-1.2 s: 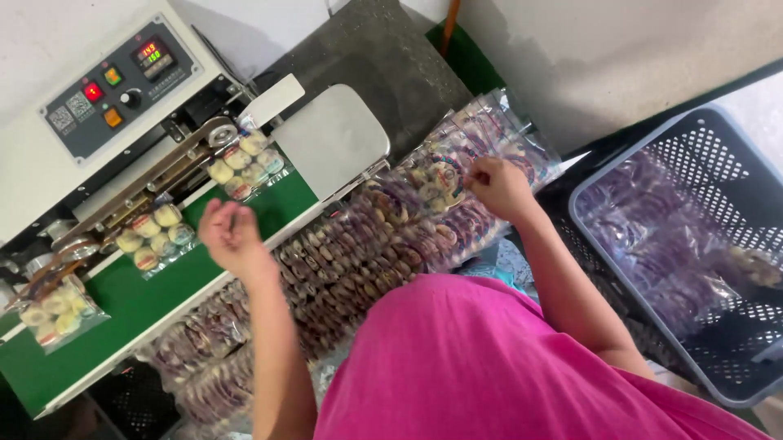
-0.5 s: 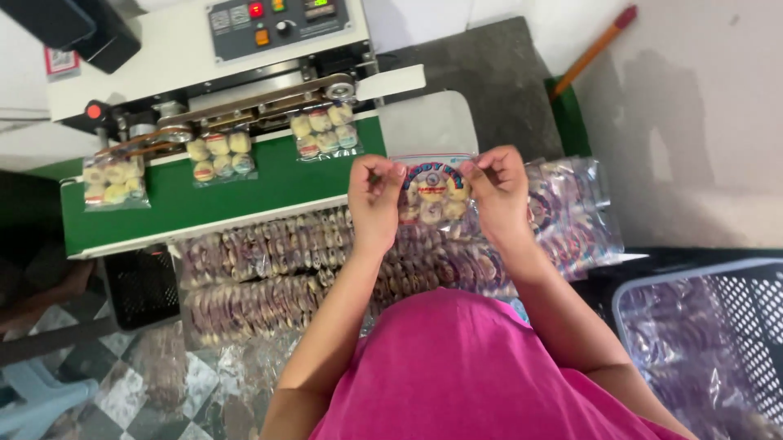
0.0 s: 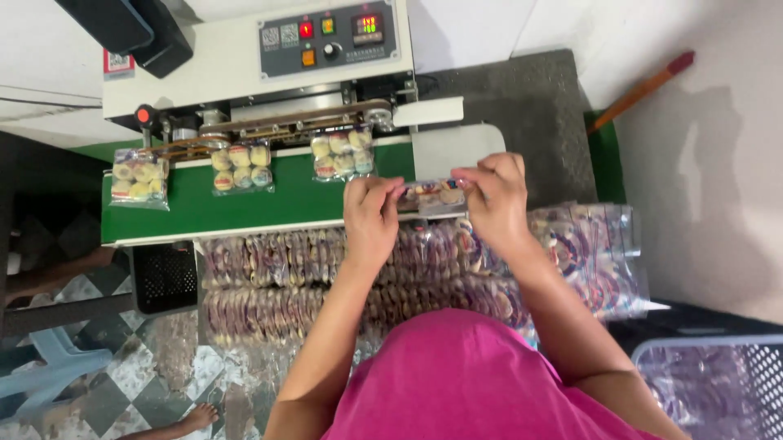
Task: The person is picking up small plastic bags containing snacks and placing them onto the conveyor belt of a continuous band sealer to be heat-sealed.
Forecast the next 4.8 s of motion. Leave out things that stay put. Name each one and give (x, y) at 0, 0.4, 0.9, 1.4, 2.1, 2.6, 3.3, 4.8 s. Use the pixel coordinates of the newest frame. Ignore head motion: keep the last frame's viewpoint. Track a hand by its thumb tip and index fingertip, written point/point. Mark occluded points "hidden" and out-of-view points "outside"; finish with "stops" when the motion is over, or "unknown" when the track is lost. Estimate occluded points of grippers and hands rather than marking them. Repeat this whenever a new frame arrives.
clear bag of round snacks: (433, 197) (433, 150) (401, 138) (371, 153) stops
clear bag of round snacks: hidden hidden hidden (565, 250) (523, 267) (449, 190) (428, 128) (330, 159)
clear bag of round snacks: hidden hidden hidden hidden hidden hidden (557, 229) (511, 263)
left hand: (401, 186)/(401, 179) (402, 131)/(389, 134) (371, 184)/(370, 182) (339, 179)/(336, 168) (468, 213)/(458, 220) (402, 190)/(410, 180) (392, 131)/(379, 136) (435, 251)/(425, 213)
right hand: (461, 177)/(456, 172) (467, 115)/(466, 121) (434, 107)/(441, 113) (564, 256)/(588, 249) (510, 229)/(519, 221) (463, 190)/(465, 175) (457, 112)/(459, 116) (528, 258)/(541, 251)

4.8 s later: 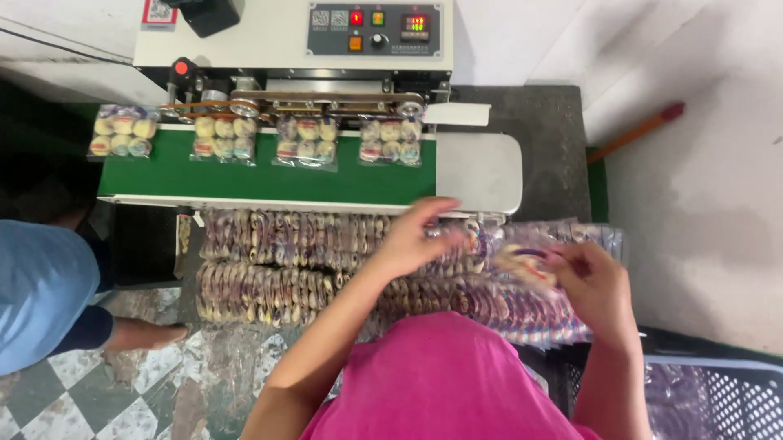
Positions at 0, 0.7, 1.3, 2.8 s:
clear bag of round snacks: (529, 263) (460, 215) (449, 183) (402, 144)
left hand: (464, 239)/(458, 203) (424, 182)/(419, 182) (419, 178)/(424, 170) (362, 166)/(359, 162)
right hand: (546, 259)/(557, 255) (495, 190)/(515, 198) (480, 170)/(482, 161) (479, 133)/(478, 129)

